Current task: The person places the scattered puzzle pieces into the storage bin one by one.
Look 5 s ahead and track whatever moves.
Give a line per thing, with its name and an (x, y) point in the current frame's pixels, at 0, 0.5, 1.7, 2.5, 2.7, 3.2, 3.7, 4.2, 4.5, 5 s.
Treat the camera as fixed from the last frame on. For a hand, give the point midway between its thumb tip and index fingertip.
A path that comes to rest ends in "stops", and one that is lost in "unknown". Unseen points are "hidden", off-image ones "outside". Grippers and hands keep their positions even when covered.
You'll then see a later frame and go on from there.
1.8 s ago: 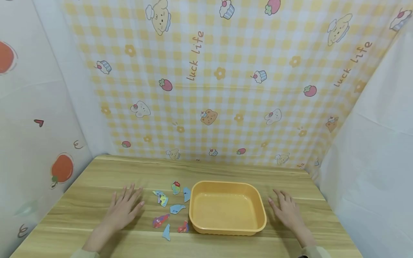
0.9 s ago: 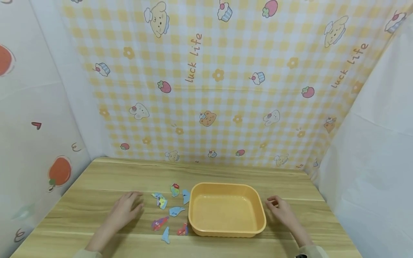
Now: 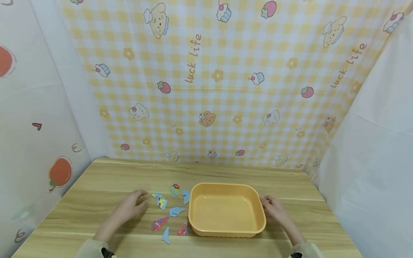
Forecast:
blue and yellow patterned puzzle piece: (161, 201) (161, 201) (161, 201) (160, 202) (159, 201) (160, 201) (164, 194) (175, 184) (186, 180) (206, 183)
left hand: (144, 199) (146, 196) (157, 200) (154, 201) (152, 203) (150, 201) (152, 195) (164, 186) (175, 182) (197, 184)

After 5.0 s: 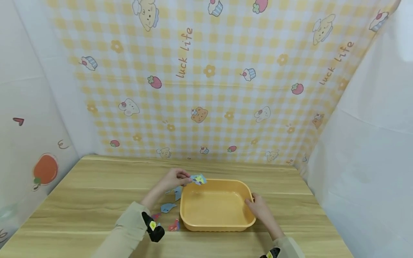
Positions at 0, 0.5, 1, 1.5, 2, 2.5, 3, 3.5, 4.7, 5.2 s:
blue and yellow patterned puzzle piece: (198, 179) (208, 184) (219, 186) (226, 191) (231, 195) stops
left hand: (188, 180) (199, 183) (211, 184) (219, 189) (224, 195) (223, 194) (222, 191) (211, 188) (168, 180) (162, 182)

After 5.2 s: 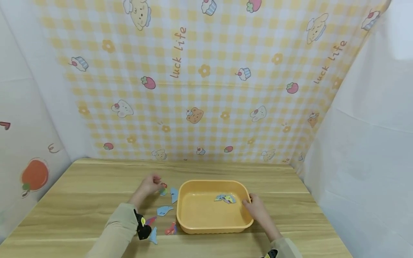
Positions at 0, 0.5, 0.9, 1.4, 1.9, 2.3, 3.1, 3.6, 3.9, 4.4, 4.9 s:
green and red puzzle piece: (163, 189) (164, 188) (165, 185) (162, 181) (167, 168) (182, 167) (204, 175) (208, 191) (205, 197) stops
left hand: (158, 185) (160, 187) (162, 189) (161, 184) (164, 171) (180, 169) (201, 178) (207, 191) (204, 196) (204, 198) (204, 200)

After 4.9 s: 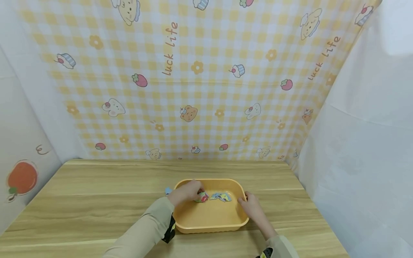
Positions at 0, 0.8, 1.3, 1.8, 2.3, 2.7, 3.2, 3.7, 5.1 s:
light blue wedge-shaped puzzle piece: (168, 191) (168, 191) (168, 191) (168, 195) (168, 194) (169, 192) (167, 192) (166, 186) (187, 188)
left hand: (199, 199) (188, 181) (170, 184) (167, 194) (166, 198) (166, 197) (165, 195) (165, 187) (185, 189)

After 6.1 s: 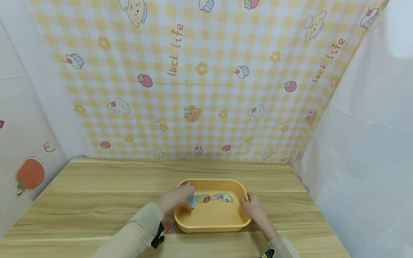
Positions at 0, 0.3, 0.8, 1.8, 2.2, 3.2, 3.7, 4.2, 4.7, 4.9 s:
light blue fish-shaped puzzle piece: (161, 210) (161, 210) (161, 210) (161, 210) (163, 209) (164, 208) (165, 204) (163, 192) (174, 181) (180, 179)
left hand: (189, 202) (190, 206) (190, 205) (168, 195) (161, 209) (160, 213) (160, 209) (160, 196) (172, 185) (178, 183)

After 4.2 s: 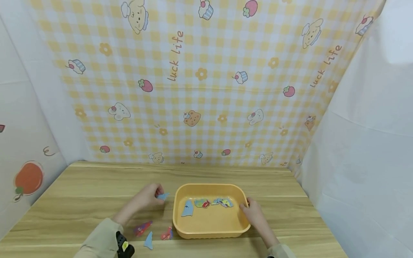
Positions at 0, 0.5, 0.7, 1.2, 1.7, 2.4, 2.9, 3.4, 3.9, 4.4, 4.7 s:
light blue fish-shaped puzzle piece: (162, 196) (173, 186) (179, 184) (193, 185) (211, 190) (227, 204) (229, 210) (224, 213) stops
left hand: (159, 201) (172, 189) (177, 188) (192, 189) (209, 195) (222, 208) (223, 213) (218, 208) (199, 198) (173, 195) (164, 207)

